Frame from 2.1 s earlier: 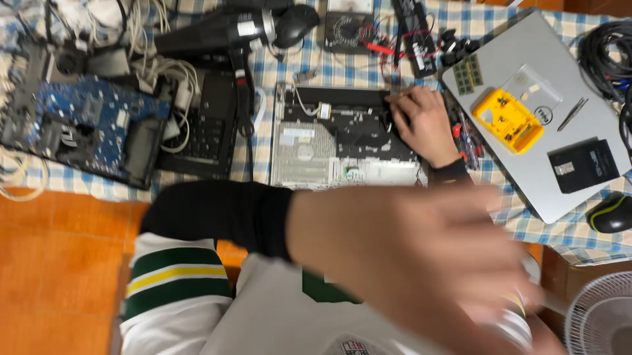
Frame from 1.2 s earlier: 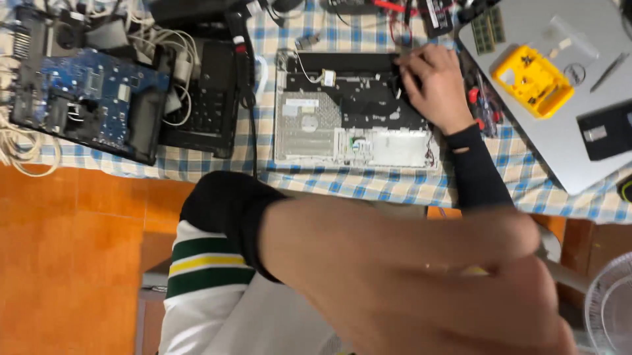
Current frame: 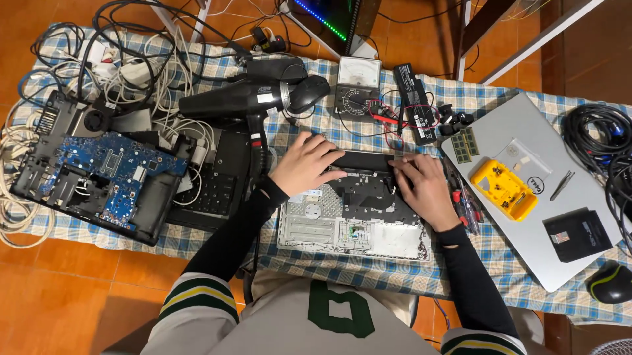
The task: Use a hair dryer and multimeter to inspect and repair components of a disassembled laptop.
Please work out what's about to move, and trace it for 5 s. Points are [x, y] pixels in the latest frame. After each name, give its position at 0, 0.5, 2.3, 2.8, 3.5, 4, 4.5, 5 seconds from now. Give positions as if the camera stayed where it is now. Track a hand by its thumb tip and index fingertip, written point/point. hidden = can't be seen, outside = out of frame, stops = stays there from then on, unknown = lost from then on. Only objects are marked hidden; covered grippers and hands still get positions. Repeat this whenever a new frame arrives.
small wireless card with antenna wires: [331, 171] [331, 171] hidden hidden [340, 171] [340, 166] [344, 167] [345, 156]
left hand: [343, 176]/[339, 151] [344, 182]/[343, 153] [346, 178]/[345, 160] [343, 179]/[342, 160] [345, 183]/[341, 159] [339, 173]/[345, 159] [337, 171]/[351, 159] [334, 165]/[351, 147]
right hand: [397, 173]/[393, 161] [396, 169]/[392, 158] outside unknown

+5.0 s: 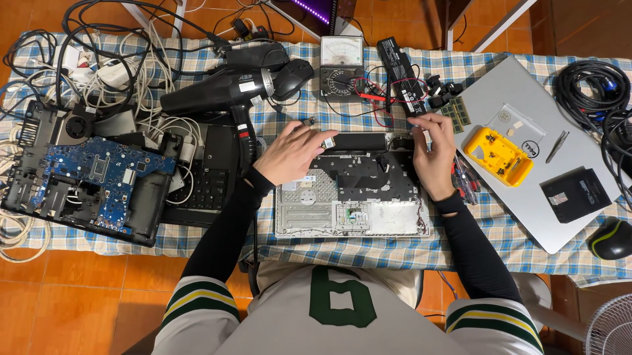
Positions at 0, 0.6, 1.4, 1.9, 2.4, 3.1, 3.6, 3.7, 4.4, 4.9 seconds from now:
small wireless card with antenna wires: [329, 142] [331, 129] [328, 129] hidden hidden [325, 127] stops
left hand: [318, 152]/[334, 132] [310, 144]/[335, 129] [318, 144]/[333, 129] [320, 144]/[332, 128] [320, 142]/[330, 128] [317, 144]/[322, 139] [319, 142]/[321, 135] stops
right hand: [415, 129]/[412, 120] [415, 131]/[407, 125] [419, 131]/[412, 120] [417, 132]/[411, 120] [422, 132]/[412, 120] [421, 133]/[412, 121] [411, 134]/[411, 122] [410, 134]/[410, 122] [413, 133]/[405, 123] [404, 142]/[394, 133]

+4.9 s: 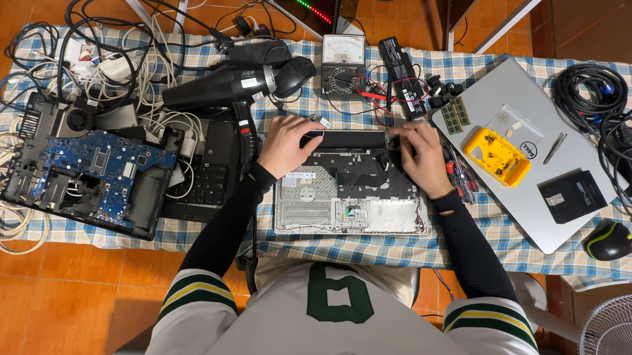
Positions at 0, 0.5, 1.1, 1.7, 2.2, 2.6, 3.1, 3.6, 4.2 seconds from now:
small wireless card with antenna wires: [325, 122] [327, 124] [327, 128] [325, 133] [321, 128] [322, 142] [323, 160] [325, 152] [324, 137]
left hand: [321, 140]/[320, 130] [318, 139]/[323, 120] [317, 141]/[329, 119] [323, 140]/[325, 131] [323, 135]/[322, 123] [317, 132]/[319, 122] [328, 151]/[328, 124] [318, 160]/[324, 145] [316, 148]/[326, 123]
right hand: [404, 139]/[394, 131] [402, 143]/[392, 134] [401, 143]/[391, 136] [399, 145]/[390, 138] [398, 145]/[389, 139] stops

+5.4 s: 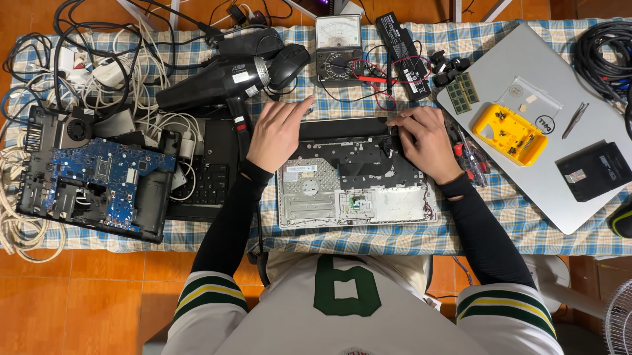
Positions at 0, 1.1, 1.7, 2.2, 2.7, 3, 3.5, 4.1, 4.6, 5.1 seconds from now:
left hand: [296, 117]/[310, 96] [293, 113]/[302, 96] [320, 130]/[320, 116] [320, 141]/[322, 124] [320, 145]/[323, 127] [320, 146]/[322, 127] [320, 146]/[321, 126] [319, 144]/[321, 125] [323, 146]/[326, 122] [323, 206]/[311, 179]
right hand: [402, 130]/[391, 124] [402, 131]/[389, 125] [403, 130]/[393, 125] [401, 132]/[391, 125] [400, 133]/[391, 126] [400, 133]/[390, 126] [400, 133]/[390, 127] [401, 132]/[391, 127] [406, 126]/[396, 120] [423, 131]/[413, 125]

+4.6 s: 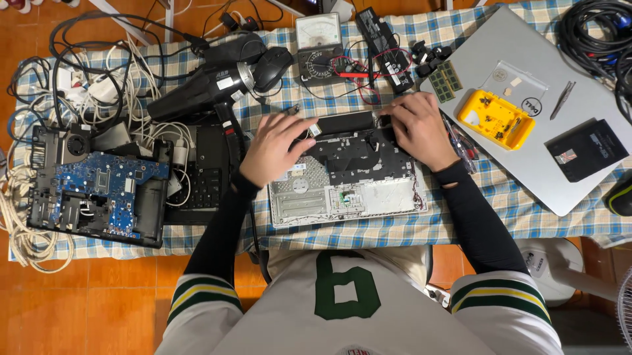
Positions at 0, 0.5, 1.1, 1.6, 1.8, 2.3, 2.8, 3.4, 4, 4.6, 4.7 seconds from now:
black hair dryer: [211, 91] [211, 91] [211, 91] [211, 91] [211, 91] [211, 91] [204, 77] [190, 70] [385, 185] [517, 208] [506, 203]
left hand: [313, 145]/[314, 121] [318, 204]/[304, 178] [331, 206]/[299, 176] [323, 203]/[299, 179] [313, 198]/[290, 177] [306, 204]/[279, 178] [247, 115]/[223, 121] [226, 118]/[218, 128] [370, 237]/[350, 216] [326, 187]/[308, 163] [329, 185]/[312, 162]
right hand: [394, 118]/[384, 113] [410, 121]/[400, 116] [421, 176]/[422, 163] [427, 172]/[425, 162] [431, 171]/[430, 161] [427, 173]/[425, 164] [430, 164]/[426, 156] [430, 169]/[426, 160] [359, 235]/[360, 198] [476, 224]/[472, 219] [472, 224]/[468, 218]

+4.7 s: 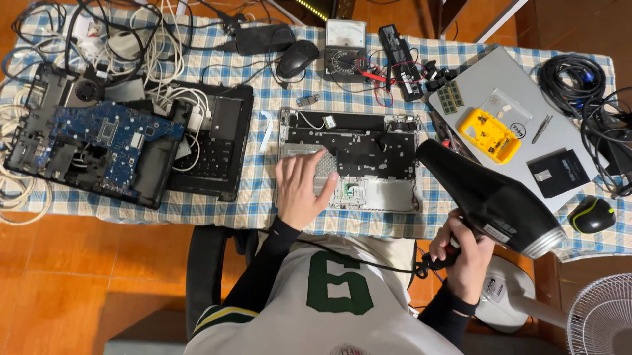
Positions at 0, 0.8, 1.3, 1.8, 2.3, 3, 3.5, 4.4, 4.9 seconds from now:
black hair dryer: [489, 197] [498, 198] [500, 200] [480, 194] [473, 193] [454, 192] [468, 190] stops
right hand: [457, 222]/[452, 218] [459, 221]/[455, 216] [460, 219]/[456, 213] [448, 215]/[445, 208] [444, 215]/[441, 208] [426, 212]/[424, 209] [436, 214]/[431, 212] stops

